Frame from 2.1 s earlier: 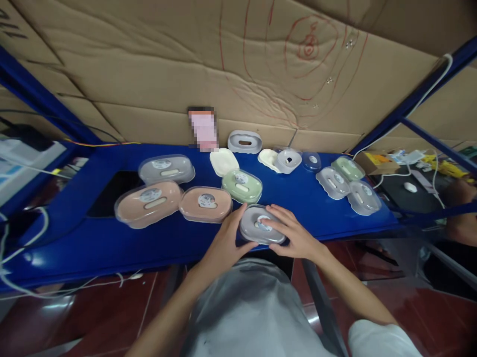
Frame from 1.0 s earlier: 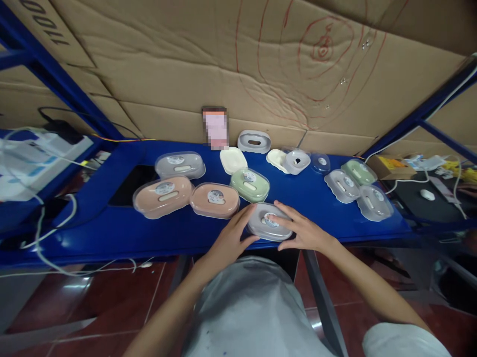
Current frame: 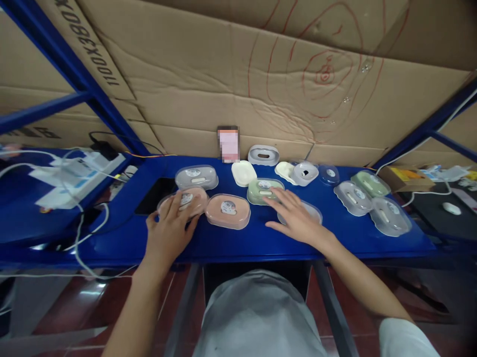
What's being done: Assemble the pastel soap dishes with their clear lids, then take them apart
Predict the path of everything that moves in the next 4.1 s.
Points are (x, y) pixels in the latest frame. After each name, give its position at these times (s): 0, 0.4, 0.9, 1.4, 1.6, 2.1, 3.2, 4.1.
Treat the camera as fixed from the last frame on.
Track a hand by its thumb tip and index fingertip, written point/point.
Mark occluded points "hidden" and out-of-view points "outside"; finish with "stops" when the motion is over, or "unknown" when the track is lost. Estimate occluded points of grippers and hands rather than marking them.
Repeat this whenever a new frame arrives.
gray soap dish tray: (307, 213) (307, 213) (307, 213) (294, 214) (280, 225) (192, 185) (201, 185) (201, 185)
clear lid with sticker: (307, 210) (307, 210) (307, 210) (296, 211) (282, 222) (192, 182) (200, 178) (200, 178)
gray soap dish tray: (263, 155) (263, 155) (263, 155) (263, 155) (263, 155) (263, 155) (259, 178) (264, 201)
cream soap dish base: (244, 173) (244, 173) (244, 173) (244, 173) (244, 173) (244, 173) (262, 203) (263, 213)
green soap dish tray: (265, 192) (264, 191) (238, 205) (217, 210) (220, 210) (212, 209) stops
clear lid with sticker: (265, 186) (264, 186) (237, 198) (215, 204) (216, 203) (210, 203) stops
pink soap dish tray: (227, 212) (227, 212) (184, 228) (160, 226) stops
clear lid with sticker: (228, 208) (228, 208) (183, 224) (160, 220) (156, 223) stops
pink soap dish tray: (184, 203) (204, 186) (200, 186) (200, 186) (200, 186) hidden hidden hidden
clear lid with sticker: (185, 198) (202, 181) (200, 181) (200, 181) (200, 181) hidden hidden hidden
left hand: (199, 215)/(197, 197) (201, 197)/(207, 183) (197, 237)/(196, 219) (207, 233)/(209, 213) (223, 224)/(226, 208) (213, 220)/(184, 201) (265, 232)/(276, 220) (257, 220)/(264, 209)
right hand: (269, 225)/(263, 198) (249, 224)/(248, 197) (251, 216)/(240, 200) (288, 222)/(294, 194) (282, 238)/(277, 206) (190, 200)/(184, 168) (266, 182)/(263, 176) (272, 218)/(264, 211)

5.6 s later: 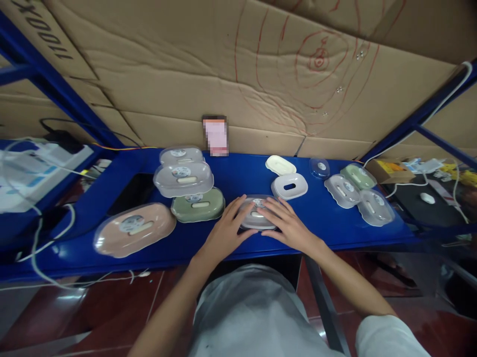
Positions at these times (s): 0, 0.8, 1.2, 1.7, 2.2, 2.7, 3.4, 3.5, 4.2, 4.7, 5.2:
gray soap dish tray: (258, 214) (258, 215) (259, 217) (259, 216) (251, 194) (242, 168) stops
clear lid with sticker: (258, 208) (260, 208) (261, 210) (261, 209) (252, 190) (242, 163) stops
gray soap dish tray: (289, 186) (289, 186) (289, 186) (289, 186) (289, 186) (266, 197) (270, 199) (270, 194) (257, 211) (256, 215) (262, 222)
cream soap dish base: (280, 165) (280, 165) (280, 165) (280, 165) (280, 165) (280, 165) (273, 213) (271, 210) (263, 228) (258, 232) hidden
clear lid with sticker: (320, 169) (320, 169) (320, 169) (320, 169) (320, 169) (320, 169) (320, 169) (320, 169) (320, 169) (292, 182) (253, 189)
left hand: (253, 227)/(255, 203) (253, 228)/(258, 208) (251, 229)/(258, 209) (251, 228)/(258, 209) (247, 221)/(256, 207) (256, 231)/(263, 215) (257, 214)/(263, 209) (260, 208)/(265, 206) (250, 227)/(254, 223) (246, 232)/(251, 219) (250, 235)/(252, 217)
right hand: (263, 232)/(254, 211) (267, 230)/(261, 217) (266, 234)/(262, 213) (268, 233)/(262, 213) (256, 209)/(253, 187) (282, 192)/(276, 183) (287, 213)/(283, 194) (283, 214)/(277, 198) (286, 192)/(282, 181) (289, 193)/(296, 177) (275, 205)/(264, 194)

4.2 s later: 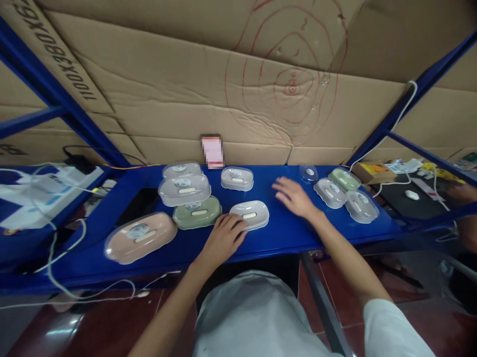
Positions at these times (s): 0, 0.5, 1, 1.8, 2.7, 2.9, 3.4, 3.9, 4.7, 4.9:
gray soap dish tray: (185, 191) (185, 191) (185, 191) (185, 191) (188, 188) (200, 184) (242, 178) (243, 179) (238, 175) (241, 174)
clear lid with sticker: (183, 184) (183, 184) (183, 184) (183, 184) (186, 183) (198, 179) (242, 174) (242, 174) (229, 162) (229, 162)
gray soap dish tray: (237, 179) (237, 179) (237, 179) (237, 179) (237, 179) (232, 174) (271, 180) (269, 179) (270, 170) (270, 170)
clear lid with sticker: (237, 176) (237, 176) (237, 176) (237, 176) (237, 176) (231, 170) (272, 174) (283, 161) stops
gray soap dish tray: (250, 214) (249, 218) (255, 224) (251, 222) (260, 201) (260, 201) (260, 201) (260, 201) (255, 195) (257, 194)
clear lid with sticker: (309, 174) (282, 187) (246, 196) (250, 216) (259, 196) (259, 196) (259, 196) (259, 196) (254, 190) (257, 190)
left hand: (244, 229)/(248, 225) (240, 234)/(244, 222) (244, 236)/(245, 220) (244, 236)/(238, 206) (188, 199)/(185, 176) (199, 195)/(197, 173) (240, 183)/(237, 171) (238, 188)/(239, 175) (235, 188)/(239, 184) (234, 183)/(238, 176)
right hand: (276, 196)/(272, 187) (280, 197)/(286, 183) (266, 208)/(256, 199) (262, 229)/(249, 217) (252, 184)/(246, 172) (235, 182)/(231, 162) (269, 175)/(266, 168) (271, 188)/(266, 182) (263, 194)/(256, 187) (264, 185)/(259, 181)

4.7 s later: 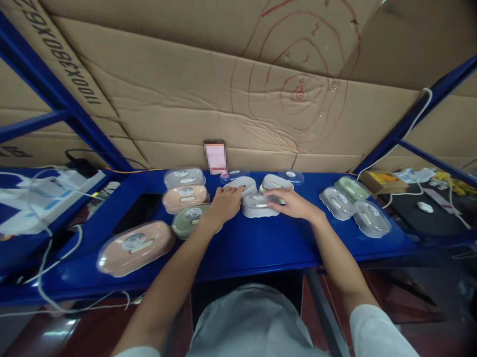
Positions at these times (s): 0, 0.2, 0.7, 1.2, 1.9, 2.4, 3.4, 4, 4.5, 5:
gray soap dish tray: (277, 183) (277, 183) (277, 183) (277, 183) (278, 179) (285, 168) (306, 180) stops
gray soap dish tray: (260, 205) (262, 204) (269, 206) (265, 207) (269, 202) (273, 183) (275, 180) stops
clear lid with sticker: (259, 200) (262, 200) (270, 200) (267, 203) hidden hidden hidden hidden hidden hidden
green soap dish tray: (191, 221) (191, 221) (191, 221) (191, 221) (191, 221) (191, 221) (231, 218) (241, 222) (236, 219) (253, 186)
clear lid with sticker: (192, 214) (192, 214) (192, 214) (192, 214) (192, 214) (192, 214) (228, 211) (241, 191) (273, 166) (273, 166)
left hand: (239, 197)/(244, 192) (239, 191)/(243, 185) (263, 211)/(264, 208) (255, 205)/(257, 206) (264, 212)/(268, 207) (261, 197)/(268, 189) (227, 230)/(231, 215) (229, 239)/(238, 225) (230, 236)/(236, 229) (231, 236)/(237, 224)
right hand: (268, 205)/(262, 197) (270, 195)/(265, 190) (268, 214)/(267, 191) (262, 217)/(260, 210) (281, 181)/(279, 179) (296, 168)/(291, 170) (240, 222)/(233, 207) (253, 204)/(247, 189) (241, 235)/(233, 225) (260, 195)/(253, 187)

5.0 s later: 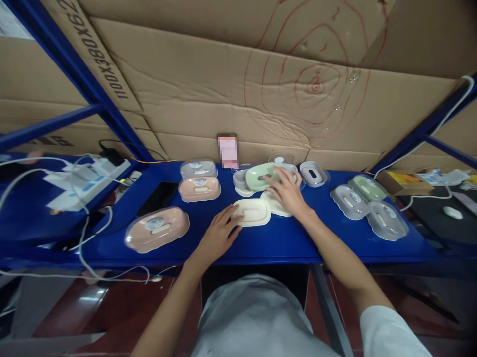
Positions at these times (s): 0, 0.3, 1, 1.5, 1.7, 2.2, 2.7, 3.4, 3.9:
cream soap dish base: (252, 212) (240, 209) (261, 174) (309, 172) stops
pink soap dish tray: (157, 229) (157, 229) (223, 216) (241, 211) (243, 214) (242, 213) (287, 163) (282, 162) (282, 162)
clear lid with sticker: (156, 224) (156, 224) (222, 211) (240, 207) (242, 201) hidden hidden hidden hidden
cream soap dish base: hidden hidden hidden hidden hidden (251, 230) (244, 217) (250, 152) (250, 152)
pink soap dish tray: (200, 189) (200, 189) (200, 189) (200, 189) (200, 189) (200, 189) (200, 189) (197, 187) (236, 214)
clear lid with sticker: (200, 183) (200, 183) (200, 183) (200, 183) (200, 183) (200, 183) (200, 183) (221, 196) (236, 206)
left hand: (239, 227)/(245, 216) (227, 222)/(230, 213) (229, 227)/(232, 213) (240, 223)/(235, 197) (241, 228)/(229, 199) (240, 227)/(248, 217) (241, 230)/(243, 227) (228, 180)/(231, 167) (234, 198)/(236, 183)
right hand: (269, 189)/(262, 181) (247, 225)/(241, 217) (267, 190)/(262, 185) (248, 220)/(238, 207) (254, 210)/(245, 201) (265, 198)/(259, 185) (286, 176)/(284, 165) (271, 188)/(269, 173) (238, 231)/(231, 209)

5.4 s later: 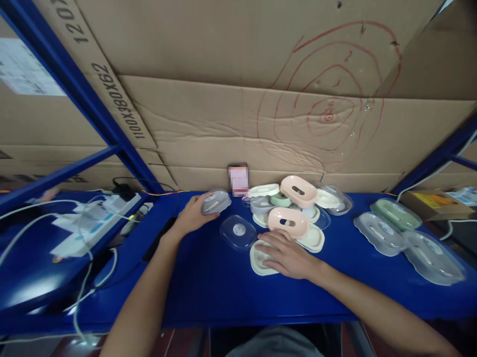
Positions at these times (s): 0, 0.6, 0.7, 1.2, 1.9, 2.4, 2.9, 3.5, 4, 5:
clear lid with sticker: (238, 231) (238, 231) (238, 231) (238, 231) (238, 231) (233, 224) (220, 229) stops
cream soap dish base: (266, 258) (274, 266) stops
gray soap dish with clear lid: hidden (265, 248) (268, 248) (282, 248) (278, 246) (278, 237) (269, 231) (282, 233) (269, 211) (269, 211)
gray soap dish with clear lid: (379, 234) (379, 234) (379, 234) (379, 234) (379, 234) (379, 234) (379, 234) (379, 234) (379, 234) (272, 224)
smartphone with lit screen: (238, 179) (238, 179) (238, 179) (233, 182) (224, 178) stops
right hand: (264, 263)/(255, 247) (273, 254)/(257, 245) (271, 256)/(256, 244) (270, 257)/(259, 236) (268, 258)/(259, 235) (268, 254)/(260, 232) (272, 241)/(266, 225) (269, 247)/(264, 237) (330, 204)/(325, 194) (290, 226)/(284, 200)

